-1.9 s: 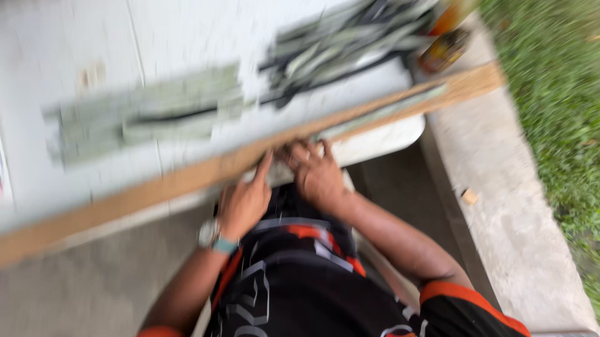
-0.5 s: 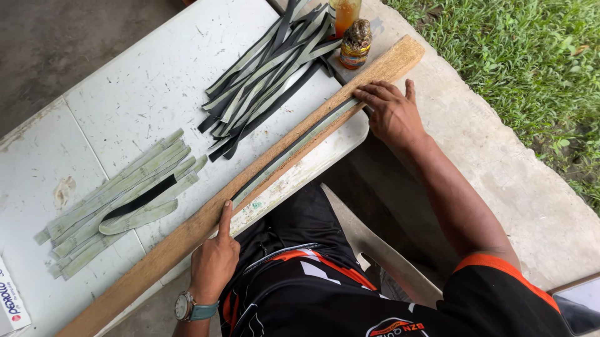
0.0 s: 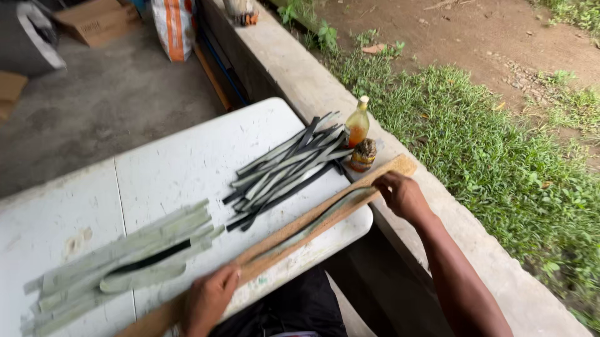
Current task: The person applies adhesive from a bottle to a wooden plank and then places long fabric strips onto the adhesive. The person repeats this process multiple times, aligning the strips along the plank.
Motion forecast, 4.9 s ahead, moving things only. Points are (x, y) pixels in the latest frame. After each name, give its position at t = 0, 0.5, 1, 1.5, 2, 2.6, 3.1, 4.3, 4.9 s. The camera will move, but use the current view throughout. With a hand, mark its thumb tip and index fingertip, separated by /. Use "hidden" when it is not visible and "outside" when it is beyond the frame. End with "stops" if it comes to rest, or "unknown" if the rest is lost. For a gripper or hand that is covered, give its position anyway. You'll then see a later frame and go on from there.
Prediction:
green and black folded fabric strip: (305, 229) (305, 183) (285, 184) stops
green fabric strip with black backing: (131, 269) (131, 269) (131, 269) (131, 269) (131, 269) (127, 269) (136, 239) (250, 236) (247, 234)
left hand: (237, 270)/(235, 263) (239, 225)/(237, 209) (247, 241)/(240, 226) (252, 266)/(249, 257) (232, 256)/(225, 255) (204, 230)/(205, 232) (159, 217)/(137, 204) (183, 281)/(183, 275) (318, 203)/(320, 197)
right hand: (380, 186)/(375, 180) (360, 147)/(349, 133) (326, 217)/(331, 205) (346, 228)/(354, 220) (293, 238)/(302, 233) (213, 231)/(209, 211) (215, 252)/(210, 216) (340, 197)/(336, 192) (338, 194)/(333, 190)

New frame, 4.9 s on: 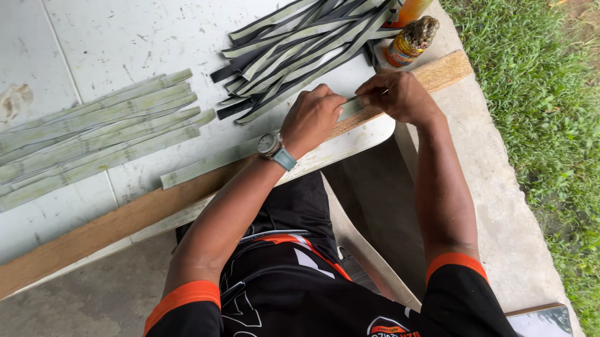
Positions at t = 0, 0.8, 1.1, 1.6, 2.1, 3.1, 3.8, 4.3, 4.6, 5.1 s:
green fabric strip with black backing: (251, 148) (262, 129) (265, 127) (246, 135) (245, 137) (319, 126) (291, 142) (282, 145) (276, 150) (272, 145)
left hand: (341, 109)/(344, 100) (339, 117)/(339, 114) (339, 119)/(333, 119) (322, 120)/(320, 121) (321, 125)/(315, 125) (306, 128)/(305, 131) (290, 142)/(289, 143) (281, 147)/(282, 147) (274, 152)/(277, 150) (262, 156)/(266, 149)
right hand: (366, 100)/(360, 92) (360, 111)/(354, 99) (370, 130)/(353, 91) (364, 135)/(341, 108) (357, 139)/(333, 107) (352, 146)/(333, 114) (334, 152)/(314, 127) (324, 152)/(303, 128) (319, 152)/(295, 129) (330, 144)/(303, 118)

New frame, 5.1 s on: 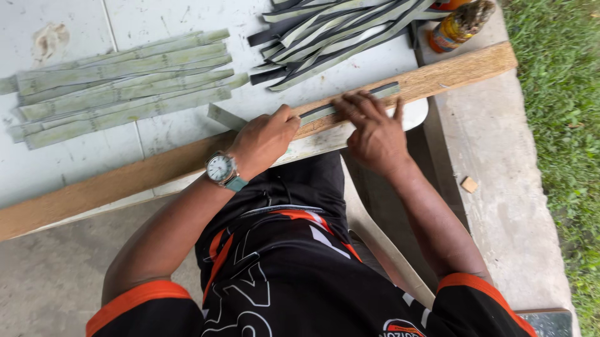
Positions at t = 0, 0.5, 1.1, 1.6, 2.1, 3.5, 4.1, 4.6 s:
green fabric strip with black backing: (314, 114) (323, 112) (307, 118) (338, 103) (332, 103) (314, 113) (308, 116) (308, 103)
left hand: (289, 130)/(293, 124) (254, 147)/(243, 114) (287, 127)/(288, 127) (276, 131)/(278, 131) (262, 138)/(267, 130) (216, 124)/(228, 116) (206, 130)/(214, 121) (200, 133)/(207, 122)
right hand: (359, 129)/(337, 97) (400, 127)/(408, 80) (335, 139)/(312, 108) (323, 143)/(302, 114) (308, 144)/(287, 117) (265, 138)/(244, 112) (252, 137)/(228, 114) (241, 137)/(217, 113)

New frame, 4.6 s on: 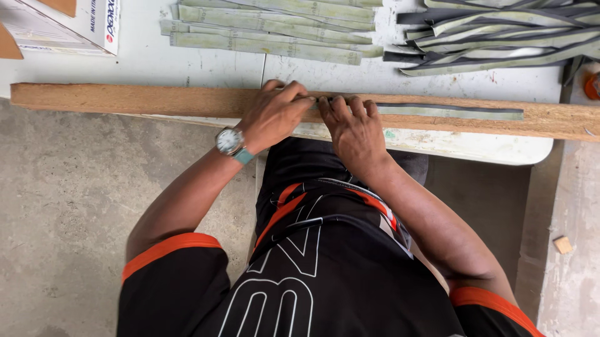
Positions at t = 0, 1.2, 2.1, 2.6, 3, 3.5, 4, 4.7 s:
green fabric strip with black backing: (412, 110) (424, 115) (427, 114) (442, 111) (462, 104) (439, 116) (438, 119) (465, 120)
left hand: (300, 109)/(310, 102) (284, 129)/(309, 99) (295, 146)/(301, 114) (296, 146)/(295, 116) (298, 139)/(293, 114) (381, 147)/(387, 118) (363, 143)/(384, 111) (311, 160)/(310, 117)
right hand: (336, 124)/(322, 96) (372, 128)/(356, 98) (471, 152)/(466, 120) (490, 126)/(488, 119) (518, 135)/(520, 113) (409, 151)/(416, 113) (423, 150)/(428, 114) (480, 144)/(497, 112)

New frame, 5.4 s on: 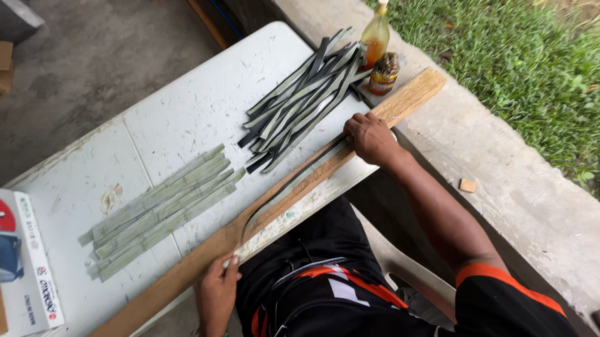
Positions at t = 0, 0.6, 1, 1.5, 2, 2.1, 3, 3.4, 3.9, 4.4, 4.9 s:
green fabric strip with black backing: (292, 178) (311, 127) (300, 106) stops
pale green fabric strip: (169, 227) (169, 227) (169, 227) (169, 227) (160, 226) (175, 234) (273, 189) (262, 192) stops
left hand: (235, 263)/(230, 259) (238, 255)/(230, 249) (247, 244)/(239, 235) (257, 245)/(252, 238) (241, 228)/(233, 219) (247, 212)/(226, 191) (267, 207)/(255, 195) (333, 155)/(332, 146) (330, 160)/(338, 147) (337, 159)/(338, 153) (338, 159)/(339, 153)
right hand: (349, 140)/(347, 136) (350, 49)/(342, 54) (326, 143)/(307, 139) (272, 148)/(267, 140) (239, 185)/(240, 180) (252, 194)/(249, 189) (346, 155)/(333, 145) (350, 145)/(341, 138) (349, 146)/(343, 144) (347, 151)/(341, 145) (348, 151)/(344, 149)

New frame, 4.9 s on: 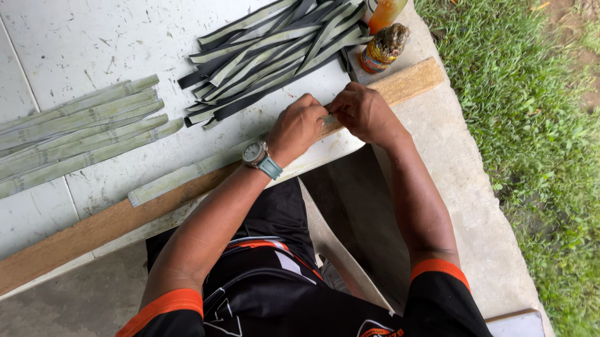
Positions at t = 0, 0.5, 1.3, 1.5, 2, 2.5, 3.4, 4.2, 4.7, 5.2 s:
pale green fabric strip: (230, 156) (230, 158) (215, 163) (211, 169) (201, 173) (286, 144) (266, 161) (250, 164) (248, 167) (265, 151)
left hand: (323, 118)/(326, 111) (318, 123)/(324, 117) (304, 122)/(307, 122) (299, 126)/(302, 126) (290, 131)/(293, 131) (279, 144)/(281, 143) (263, 156)/(266, 153) (244, 156)/(254, 147) (240, 166)/(244, 161) (218, 176)/(223, 166)
right hand: (338, 112)/(334, 108) (342, 115)/(334, 109) (349, 135)/(330, 110) (343, 137)/(323, 110) (335, 143)/(314, 115) (324, 150)/(302, 123) (299, 164)/(274, 139) (293, 166)/(266, 138) (284, 167)/(259, 144) (265, 173)/(241, 151)

